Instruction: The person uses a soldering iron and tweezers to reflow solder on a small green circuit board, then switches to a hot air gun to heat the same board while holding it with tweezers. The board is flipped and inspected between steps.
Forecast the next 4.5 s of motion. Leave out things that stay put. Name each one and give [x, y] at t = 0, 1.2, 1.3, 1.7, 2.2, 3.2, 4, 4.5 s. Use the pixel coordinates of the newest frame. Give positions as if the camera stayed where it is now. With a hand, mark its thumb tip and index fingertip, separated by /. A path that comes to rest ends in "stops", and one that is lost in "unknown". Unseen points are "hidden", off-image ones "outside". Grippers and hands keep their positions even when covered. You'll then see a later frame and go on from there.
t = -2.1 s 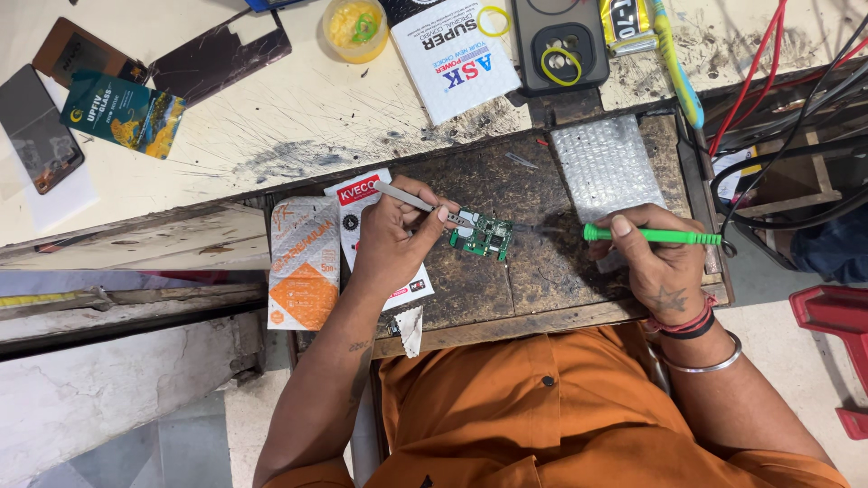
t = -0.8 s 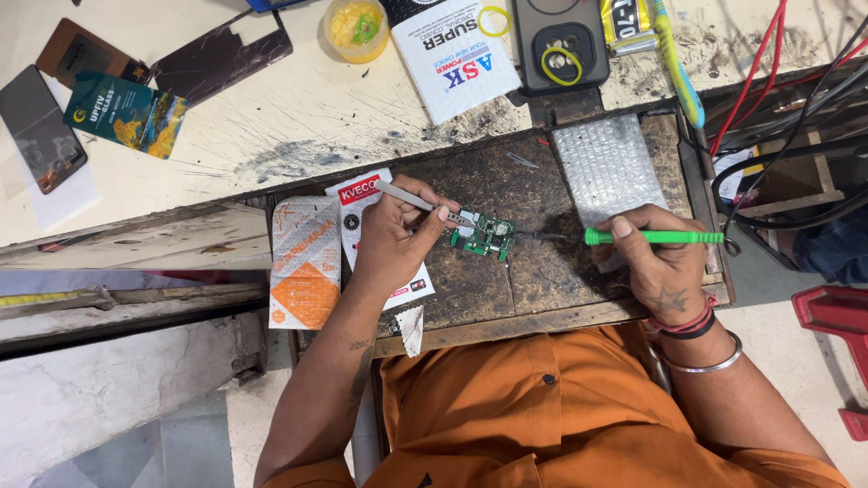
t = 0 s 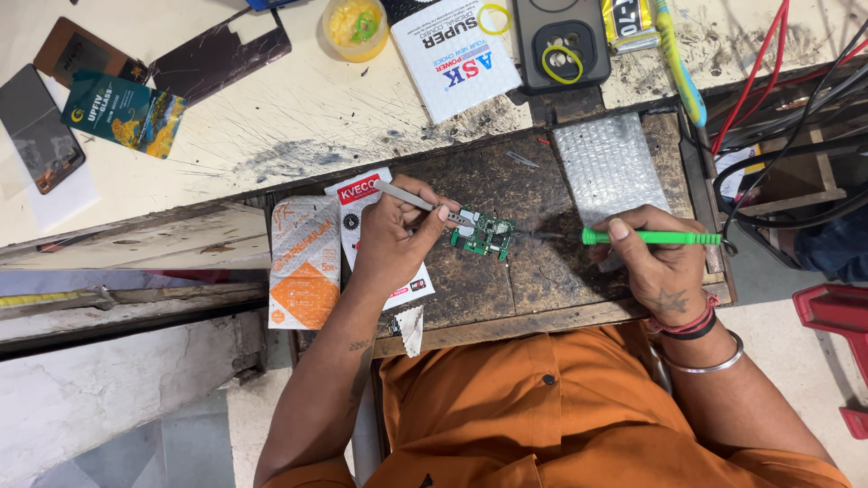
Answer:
green-handled soldering iron: [621, 237] [624, 233] [622, 236] [621, 236] [632, 233] [777, 186] outside hidden
metal tweezers: [422, 203] [422, 203] [422, 203] [422, 203] [423, 204] [409, 198] [420, 189] [426, 181]
left hand: [444, 207]/[432, 201] [443, 207]/[431, 201] [443, 207]/[431, 201] [444, 207]/[433, 201] [444, 208]/[432, 201] [428, 202]/[418, 193] [437, 192]/[429, 184] [438, 183]/[431, 174]
right hand: [614, 222]/[603, 231] [616, 221]/[604, 230] [615, 220]/[603, 229] [614, 221]/[604, 228] [623, 218]/[612, 231] [777, 205]/[786, 172] outside unknown

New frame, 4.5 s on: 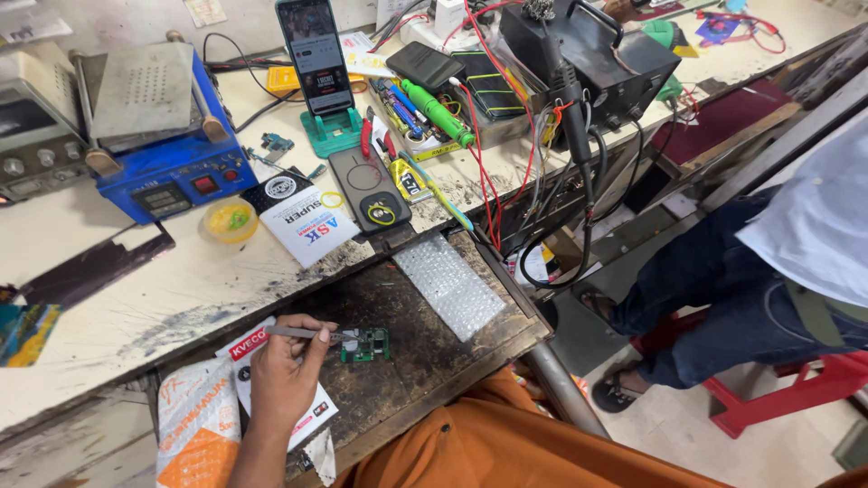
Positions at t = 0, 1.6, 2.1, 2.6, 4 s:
metal tweezers: [312, 333] [296, 368] [300, 379] [229, 361] [164, 257]
left hand: [323, 332]/[315, 327] [312, 366]/[302, 359] [323, 377]/[317, 370] [250, 350]/[225, 353] [188, 249]/[170, 249]

